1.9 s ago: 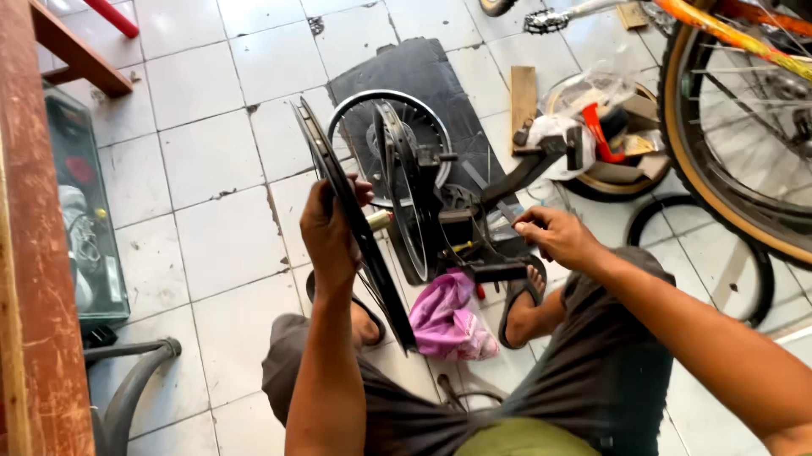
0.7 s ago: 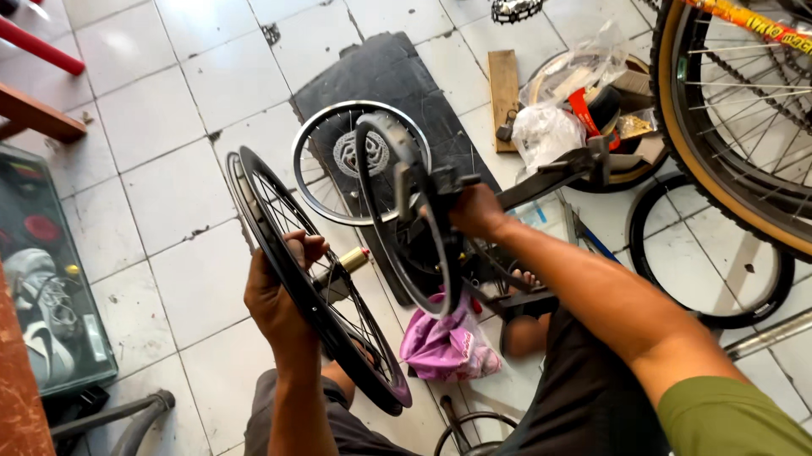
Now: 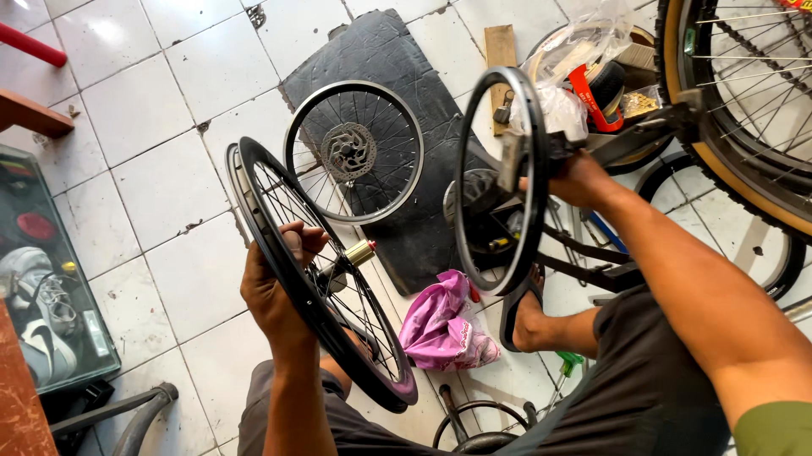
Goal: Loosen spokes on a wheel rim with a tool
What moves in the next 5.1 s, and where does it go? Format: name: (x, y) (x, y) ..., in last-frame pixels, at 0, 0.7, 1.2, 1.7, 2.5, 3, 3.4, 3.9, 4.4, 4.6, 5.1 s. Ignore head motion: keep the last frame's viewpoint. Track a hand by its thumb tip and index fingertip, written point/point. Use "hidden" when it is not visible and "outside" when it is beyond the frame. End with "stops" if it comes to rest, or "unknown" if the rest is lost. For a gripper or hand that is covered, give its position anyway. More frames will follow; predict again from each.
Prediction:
black spoked wheel with gold hub: (325, 272) (338, 269) (284, 292) (269, 271) (265, 182) (282, 196) (313, 192) (392, 231) (403, 229) (404, 227) (415, 212)
truing stand with bare rims on it: (552, 190) (595, 173) (576, 183) stops
black rectangular mat: (393, 152) (393, 152) (393, 152) (393, 152) (393, 152) (401, 164) (387, 185) stops
left hand: (292, 234)/(299, 229) (308, 238)/(315, 228) (269, 267)/(283, 251) (268, 294)/(278, 276) (262, 214)/(274, 207) (284, 235)/(297, 222) (322, 185)/(338, 182) (399, 200)/(398, 204) (401, 194)/(409, 199) (420, 181)/(412, 199) (408, 190)/(402, 207)
right hand: (516, 186)/(523, 177) (565, 151)/(581, 154) (515, 283)/(521, 296) (389, 245)/(393, 256) (396, 124)/(396, 129) (389, 251)/(396, 222) (391, 269)/(402, 265) (407, 219)/(409, 234) (412, 216)/(405, 232) (420, 211)/(409, 223) (418, 199)/(414, 199)

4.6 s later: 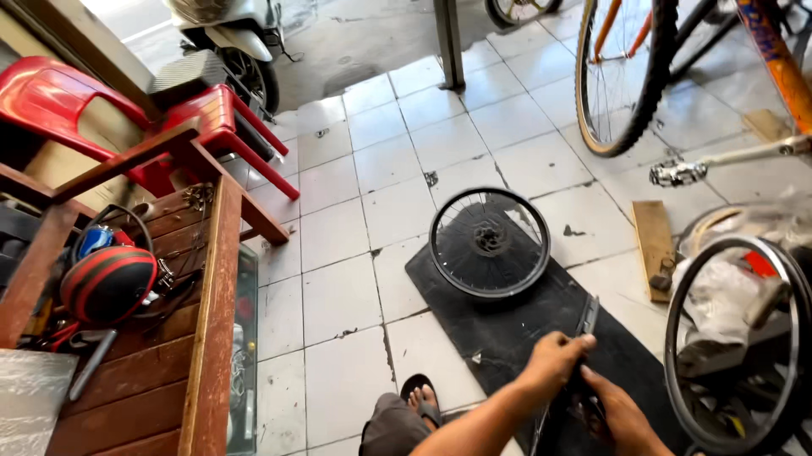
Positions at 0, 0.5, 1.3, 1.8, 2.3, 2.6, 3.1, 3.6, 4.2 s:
black spoked wheel with gold hub: (567, 380) (580, 367) (585, 353) (574, 351) (580, 352) (582, 352) (578, 351) stops
left hand: (591, 338)/(578, 354) (577, 345)/(567, 360) (582, 332)/(573, 321) (555, 325)/(561, 328) (555, 327)/(563, 331) (558, 327)/(564, 331) (551, 321)/(571, 334) (544, 320)/(569, 330) (553, 321)/(575, 336)
right hand: (585, 367)/(569, 377) (582, 354)/(577, 354) (574, 344)/(582, 356) (562, 344)/(561, 348) (560, 342)/(559, 351) (562, 348)/(558, 345) (565, 348)/(563, 353) (568, 351)/(565, 348) (570, 353)/(562, 350)

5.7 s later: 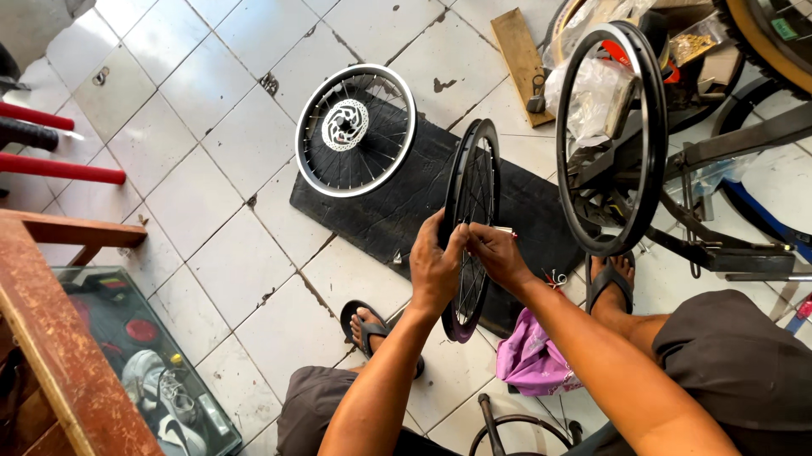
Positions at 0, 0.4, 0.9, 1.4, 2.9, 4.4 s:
black spoked wheel with gold hub: (471, 231) (462, 233) (462, 220) (476, 227) (472, 228) (467, 263)
left hand: (465, 225)/(448, 211) (441, 227)/(430, 213) (456, 233)/(444, 223) (463, 234)/(451, 219) (469, 224)/(460, 209) (448, 218)/(450, 235)
right hand: (461, 229)/(467, 253) (449, 231)/(453, 246) (466, 229)/(462, 222) (458, 221)/(462, 215) (489, 243)/(489, 249) (453, 242)/(455, 236)

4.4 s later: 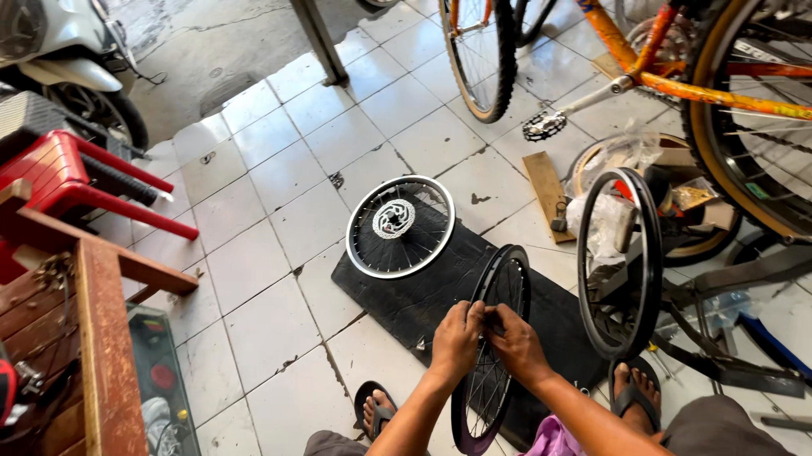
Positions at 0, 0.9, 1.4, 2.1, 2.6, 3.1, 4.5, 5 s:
black spoked wheel with gold hub: (491, 348) (499, 345) (496, 343) (501, 341) (502, 341) (502, 343) (501, 339) (503, 333)
left hand: (478, 304)/(477, 320) (499, 305)/(485, 322) (496, 305)/(481, 311) (486, 306)/(480, 322) (485, 308)/(479, 326) (485, 308)/(479, 325) (507, 335)/(498, 314) (489, 308)/(489, 306)
right hand: (480, 327)/(482, 322) (505, 320)/(505, 319) (490, 327)/(500, 313) (488, 321)/(487, 315) (490, 326)/(485, 315) (490, 320)/(487, 316) (512, 334)/(506, 326) (490, 321)/(487, 325)

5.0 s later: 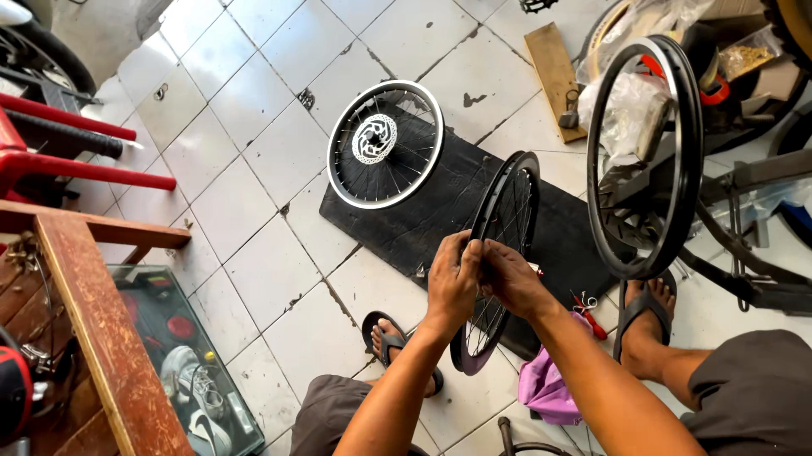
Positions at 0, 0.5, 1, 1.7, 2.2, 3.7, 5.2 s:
black spoked wheel with gold hub: (495, 262) (499, 261) (499, 260) (495, 260) (495, 260) (532, 245) (537, 243)
left hand: (473, 242)/(476, 236) (476, 240)/(477, 234) (470, 241)/(474, 236) (461, 239)/(467, 244) (467, 236)/(462, 253) (551, 212)/(553, 207) (567, 235)/(567, 235)
right hand: (482, 247)/(479, 252) (479, 247)/(475, 253) (475, 249)/(472, 253) (475, 245)/(469, 245) (475, 247)/(478, 254) (553, 181)/(556, 167) (568, 182)/(568, 169)

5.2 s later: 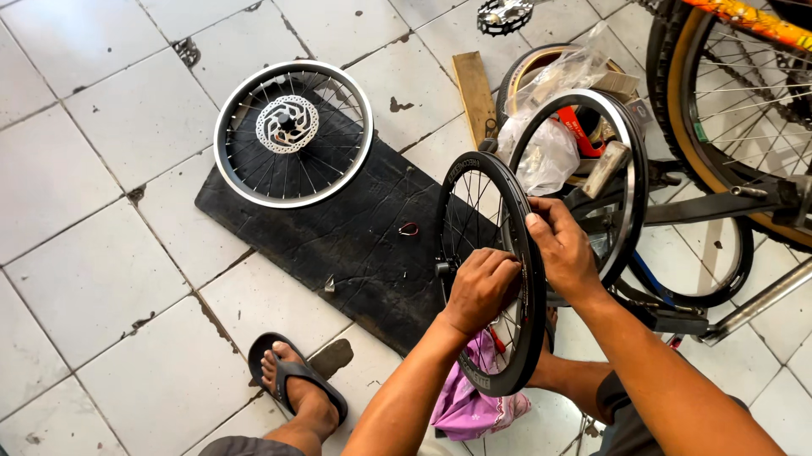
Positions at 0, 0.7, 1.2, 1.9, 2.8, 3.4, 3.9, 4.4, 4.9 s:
black spoked wheel with gold hub: (490, 272) (485, 273) (483, 273) (483, 272) (484, 285) (492, 301) stops
left hand: (523, 267)/(519, 267) (515, 266)/(516, 267) (520, 271)/(513, 266) (519, 272)/(517, 269) (486, 231)/(490, 219) (492, 281)/(495, 271) (498, 279)/(493, 275) stops
right hand: (529, 215)/(524, 201) (527, 214)/(523, 200) (518, 217)/(516, 203) (518, 216)/(513, 202) (510, 236)/(509, 217) (514, 247)/(506, 223) stops

